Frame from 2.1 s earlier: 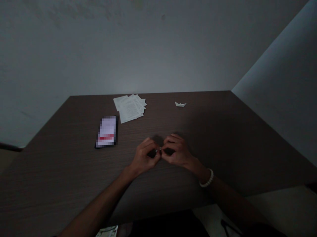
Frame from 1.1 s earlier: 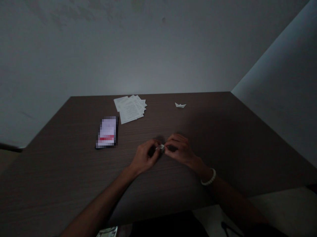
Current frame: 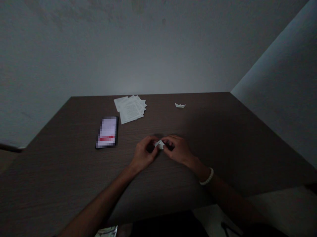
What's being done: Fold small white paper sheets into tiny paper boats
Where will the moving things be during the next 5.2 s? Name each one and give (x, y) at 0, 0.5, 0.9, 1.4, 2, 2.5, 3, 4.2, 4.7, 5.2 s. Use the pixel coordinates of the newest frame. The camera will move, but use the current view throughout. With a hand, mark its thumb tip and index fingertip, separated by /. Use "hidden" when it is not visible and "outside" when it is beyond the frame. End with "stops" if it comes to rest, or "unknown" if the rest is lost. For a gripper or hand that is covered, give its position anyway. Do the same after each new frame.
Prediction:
left hand: (159, 147)/(159, 142) (157, 146)/(160, 145) (160, 146)/(159, 150) (158, 147)/(161, 145) (158, 149)/(162, 147) (159, 152)/(161, 151) (160, 153)/(162, 153) stops
right hand: (164, 146)/(161, 141) (163, 144)/(162, 145) (161, 147)/(160, 148) (164, 144)/(164, 146) (164, 147)/(163, 148) (164, 148)/(164, 149) (164, 147)/(162, 147) (163, 145)/(162, 143) (162, 142)/(163, 142) (166, 140)/(165, 142)

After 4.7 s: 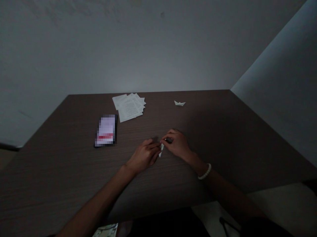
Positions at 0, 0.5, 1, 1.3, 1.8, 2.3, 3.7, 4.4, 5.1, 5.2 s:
left hand: (160, 152)/(162, 151) (160, 152)/(162, 152) (160, 152)/(161, 152) (159, 152)/(161, 152) (161, 156)/(159, 156) (161, 154)/(161, 149) (158, 150)/(157, 147) (157, 154)/(154, 156) (157, 154)/(158, 154) (157, 154)/(158, 155)
right hand: (162, 140)/(162, 140) (165, 139)/(164, 140) (168, 137)/(167, 139) (164, 141)/(164, 141) (164, 140)/(165, 142) (166, 137)/(166, 139) (161, 143)/(164, 145) stops

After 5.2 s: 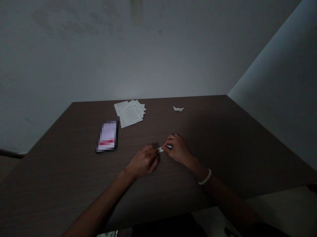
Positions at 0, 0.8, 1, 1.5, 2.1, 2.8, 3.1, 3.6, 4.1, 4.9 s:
left hand: (158, 158)/(158, 159) (158, 158)/(160, 157) (158, 156)/(159, 157) (158, 153)/(158, 151) (155, 150)/(158, 150) (154, 149)/(154, 152) (154, 149)/(155, 152) (155, 150)/(156, 151) stops
right hand: (162, 147)/(164, 148) (170, 144)/(171, 146) (170, 142)/(170, 144) (166, 150)/(162, 147) (163, 147)/(162, 148) (163, 148)/(160, 146) (164, 147)/(160, 147) (163, 147)/(161, 148) (165, 148)/(160, 148) (163, 146)/(160, 146)

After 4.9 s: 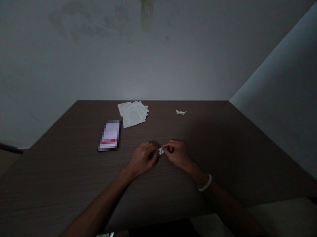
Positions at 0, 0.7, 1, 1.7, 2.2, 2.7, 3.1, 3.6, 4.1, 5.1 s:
left hand: (158, 153)/(159, 154) (155, 150)/(158, 147) (156, 149)/(156, 151) (155, 149)/(153, 154) (155, 149)/(151, 156) (155, 148)/(151, 155) (154, 148)/(151, 155) (156, 150)/(156, 149) (157, 148)/(155, 156) (156, 146)/(156, 149)

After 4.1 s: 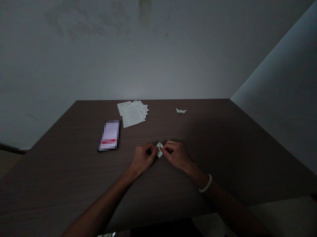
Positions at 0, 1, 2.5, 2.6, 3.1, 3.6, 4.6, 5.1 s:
small folded white paper boat: (159, 149) (158, 151) (157, 148) (157, 148) (158, 149) (158, 148) (164, 142) (179, 117)
left hand: (157, 148)/(155, 155) (156, 146)/(157, 148) (156, 153)/(158, 149) (156, 153)/(158, 150) (155, 152)/(156, 153) (155, 151)/(158, 150) stops
right hand: (162, 148)/(164, 154) (160, 150)/(160, 151) (166, 150)/(161, 152) (165, 151)/(161, 152) (168, 151)/(161, 152) (163, 151)/(162, 151) (171, 143)/(169, 143) (185, 118)/(184, 118)

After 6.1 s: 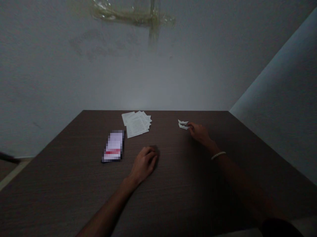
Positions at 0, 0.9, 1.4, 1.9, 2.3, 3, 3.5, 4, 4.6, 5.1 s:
small white paper sheet: (137, 124) (137, 124) (137, 124) (138, 122) (137, 123) (136, 121) (141, 124) (156, 137) (164, 148) (167, 150)
left hand: (156, 157)/(158, 157) (145, 130)/(139, 128) (143, 130)/(139, 129) (144, 130)/(139, 128) (144, 130)/(139, 128) (141, 128)/(139, 129) (143, 132)/(143, 133) (153, 148)/(154, 149) (162, 161)/(163, 159) (166, 166)/(167, 166)
right hand: (190, 128)/(188, 125) (177, 150)/(174, 147) (176, 150)/(174, 147) (177, 150)/(174, 147) (177, 150)/(174, 147) (177, 150)/(174, 147) (177, 150)/(174, 147) (177, 151)/(174, 147) (175, 148)/(174, 150) (175, 148)/(173, 149)

